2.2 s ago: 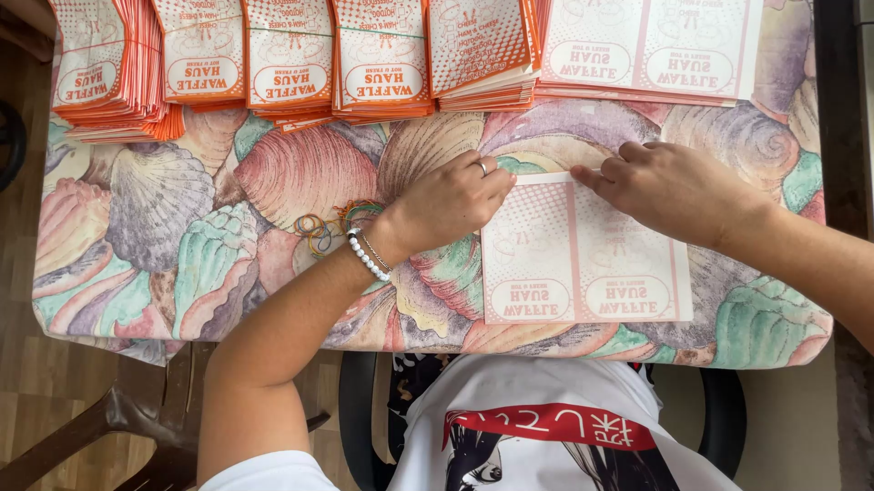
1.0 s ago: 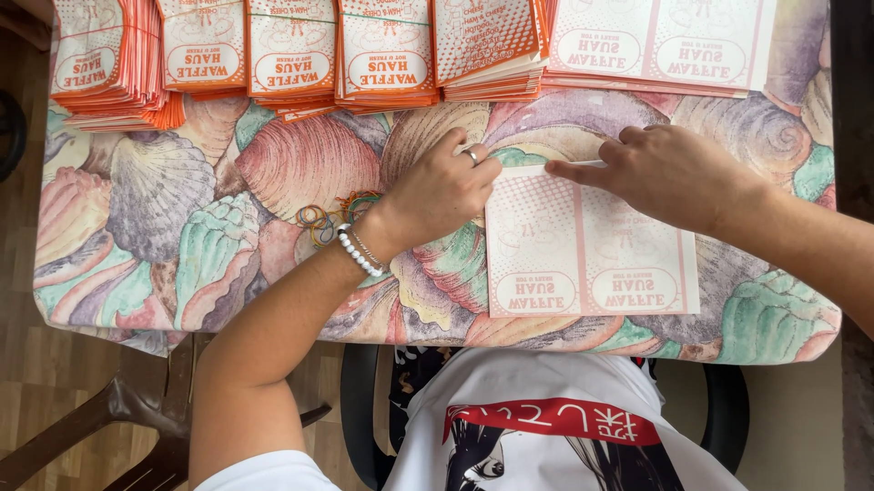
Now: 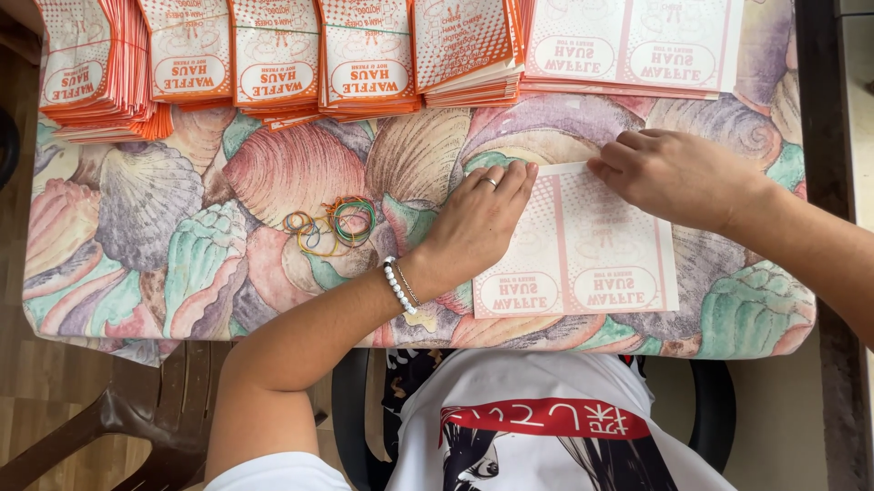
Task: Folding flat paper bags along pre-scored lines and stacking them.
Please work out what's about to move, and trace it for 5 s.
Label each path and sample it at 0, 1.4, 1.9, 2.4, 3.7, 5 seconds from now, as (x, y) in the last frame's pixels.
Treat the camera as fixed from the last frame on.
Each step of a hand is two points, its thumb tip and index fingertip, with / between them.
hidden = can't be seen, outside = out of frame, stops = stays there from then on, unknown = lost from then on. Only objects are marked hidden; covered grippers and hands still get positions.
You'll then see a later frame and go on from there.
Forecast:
Waffle Haus paper bag: (571, 237) (569, 240) (571, 238) (570, 236) (575, 238) (617, 237)
left hand: (511, 207)/(534, 164) (562, 192)/(595, 155) (579, 198)/(607, 151) (579, 194)/(599, 168) (598, 160)/(608, 142) (505, 194)/(494, 238)
right hand: (622, 172)/(597, 162) (652, 171)/(620, 158) (648, 178)/(626, 152) (660, 167)/(648, 172) (742, 144)/(719, 115) (676, 167)/(776, 31)

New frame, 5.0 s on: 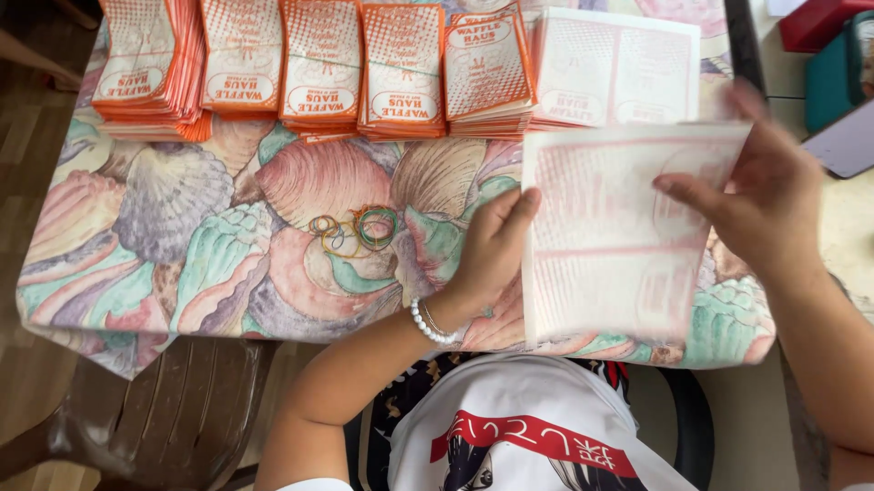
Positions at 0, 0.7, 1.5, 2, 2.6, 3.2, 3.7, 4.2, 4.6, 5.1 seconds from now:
Waffle Haus paper bag: (621, 235) (578, 259) (579, 256) (580, 254) (578, 255) (576, 254) stops
left hand: (534, 193)/(520, 232) (518, 211)/(510, 203) (509, 221)/(505, 187) (509, 220)/(504, 187) (508, 219)/(501, 185) (502, 219)/(504, 188) (502, 220)/(502, 187) (503, 218)/(504, 188) (519, 213)/(507, 209) (529, 205)/(552, 176)
right hand: (665, 183)/(732, 88) (517, 176)/(516, 171) (513, 188)/(509, 178) (515, 189)/(512, 185) (531, 191)/(534, 194) (532, 195)/(544, 197) (534, 190)/(542, 198) (556, 191)/(565, 196) (603, 195)/(593, 191) (622, 197)/(590, 183)

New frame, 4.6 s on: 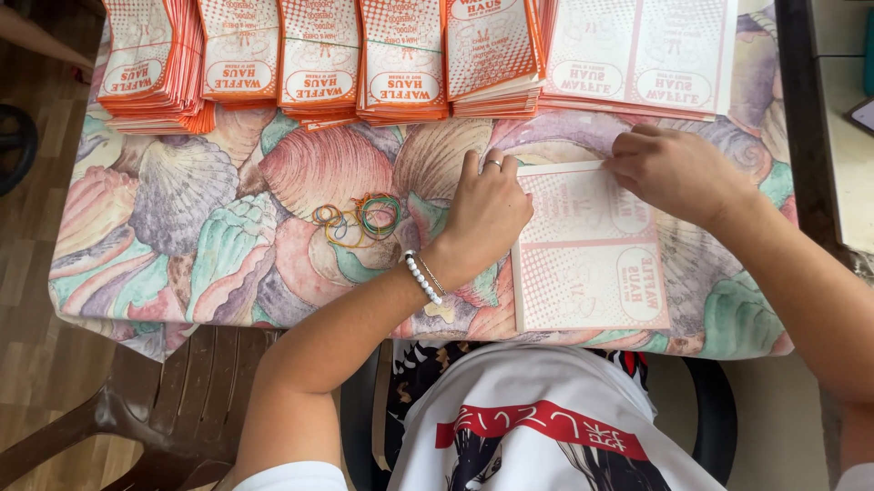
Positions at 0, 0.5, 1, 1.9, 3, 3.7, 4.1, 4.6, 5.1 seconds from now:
Waffle Haus paper bag: (589, 244) (586, 245) (586, 247) (584, 247) (583, 246) (584, 249) (612, 233) (676, 155) (663, 168)
left hand: (527, 197)/(514, 193) (538, 188)/(562, 156) (542, 198)/(567, 161) (568, 212)/(576, 162) (576, 211)/(583, 166) (579, 199)/(577, 173) (591, 186)/(578, 170) (582, 163)/(584, 136) (571, 165)/(580, 154)
right hand: (619, 175)/(610, 170) (641, 175)/(606, 162) (626, 176)/(616, 169) (637, 172)/(634, 168) (683, 176)/(662, 174) (699, 170)/(675, 156) (662, 216)/(681, 129) (699, 168)/(711, 150) (692, 182)/(702, 148)

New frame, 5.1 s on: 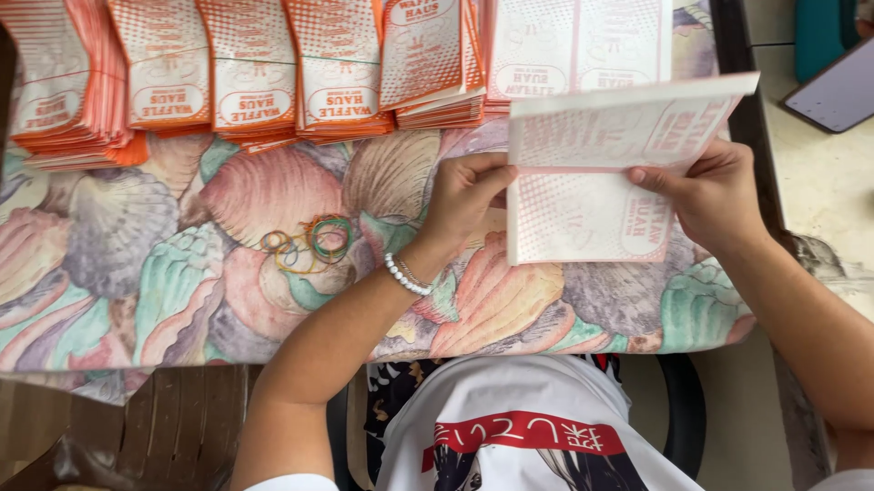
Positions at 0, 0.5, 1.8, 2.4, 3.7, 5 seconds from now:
Waffle Haus paper bag: (606, 169) (571, 215) (507, 76) (493, 116) (492, 122) (559, 207)
left hand: (517, 171)/(525, 160) (513, 157)/(535, 163) (466, 63)/(465, 32) (464, 69)/(454, 36) (457, 59)/(459, 44) (489, 134)/(489, 149)
right hand: (635, 181)/(642, 146) (714, 167)/(664, 79) (553, 108)/(600, 73) (574, 126)/outside (550, 71)/(575, 34) (613, 92)/(625, 71)

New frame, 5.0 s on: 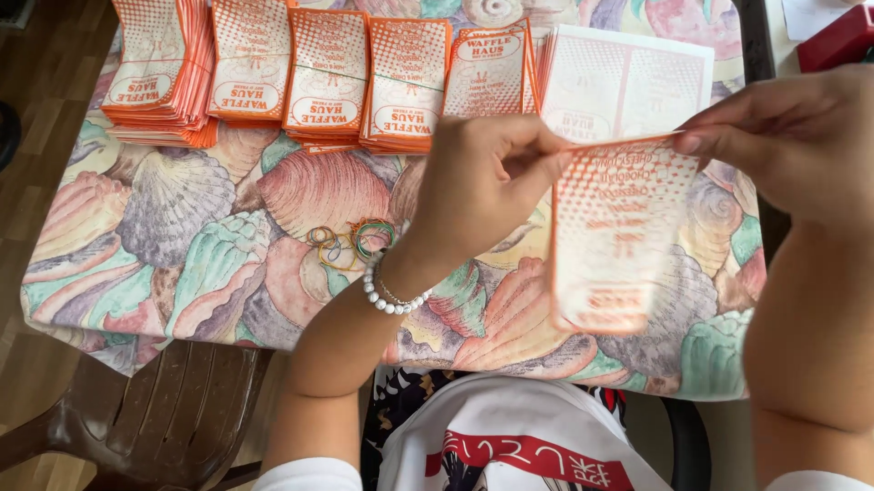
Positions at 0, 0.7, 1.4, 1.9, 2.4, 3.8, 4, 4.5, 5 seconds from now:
Waffle Haus paper bag: (617, 232) (563, 224) (563, 226) (568, 225) (567, 227) (562, 227) (561, 226) (566, 229) (583, 176)
left hand: (574, 155)/(569, 168) (498, 217)/(498, 216) (528, 261)/(542, 219) (529, 262)/(538, 219) (524, 265)/(537, 221) (525, 263)/(538, 220) (524, 264)/(538, 219) (538, 246)/(535, 217) (543, 182)/(530, 176)
right hand: (675, 138)/(689, 122) (522, 254)/(523, 245) (562, 269)/(559, 262) (570, 268)/(567, 266) (568, 273)/(567, 270) (597, 261)/(577, 264) (571, 265)/(550, 244) (614, 209)/(612, 187) (660, 144)/(664, 125)

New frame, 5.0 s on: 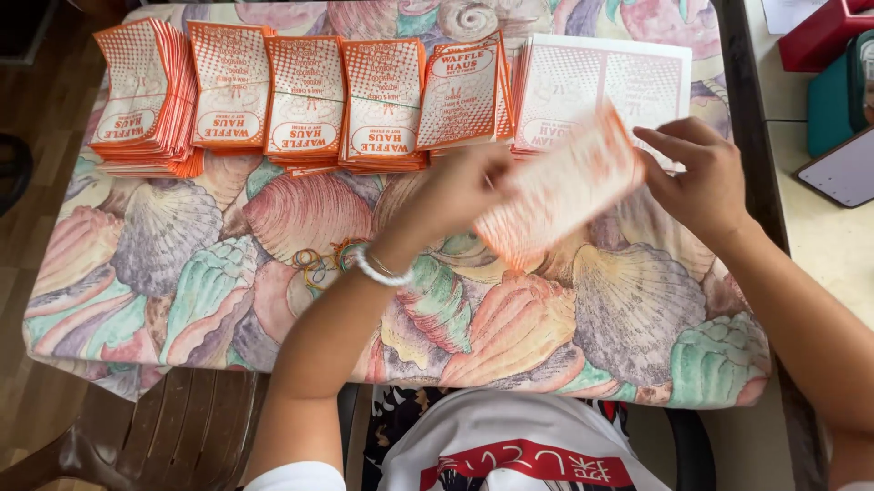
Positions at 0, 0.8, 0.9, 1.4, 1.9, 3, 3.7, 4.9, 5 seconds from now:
Waffle Haus paper bag: (557, 188) (466, 112) stops
Waffle Haus paper bag: (609, 85) (616, 86) (621, 87) (617, 99) (611, 99) (611, 89) (608, 91) (636, 102) (637, 171)
left hand: (518, 195)/(503, 190) (585, 141)/(572, 133) (618, 153)/(604, 148) (592, 133)/(619, 108) (599, 135)/(598, 128) (589, 140)/(598, 142) (584, 133)/(586, 143) (562, 167)/(574, 165) (564, 191)/(569, 192)
right hand: (635, 151)/(638, 132) (609, 149)/(622, 143) (610, 146)/(622, 140) (637, 131)/(656, 123) (609, 155)/(612, 147) (630, 129)/(638, 134) (624, 136)/(635, 136) (655, 171)/(679, 135) (650, 238)/(635, 249)

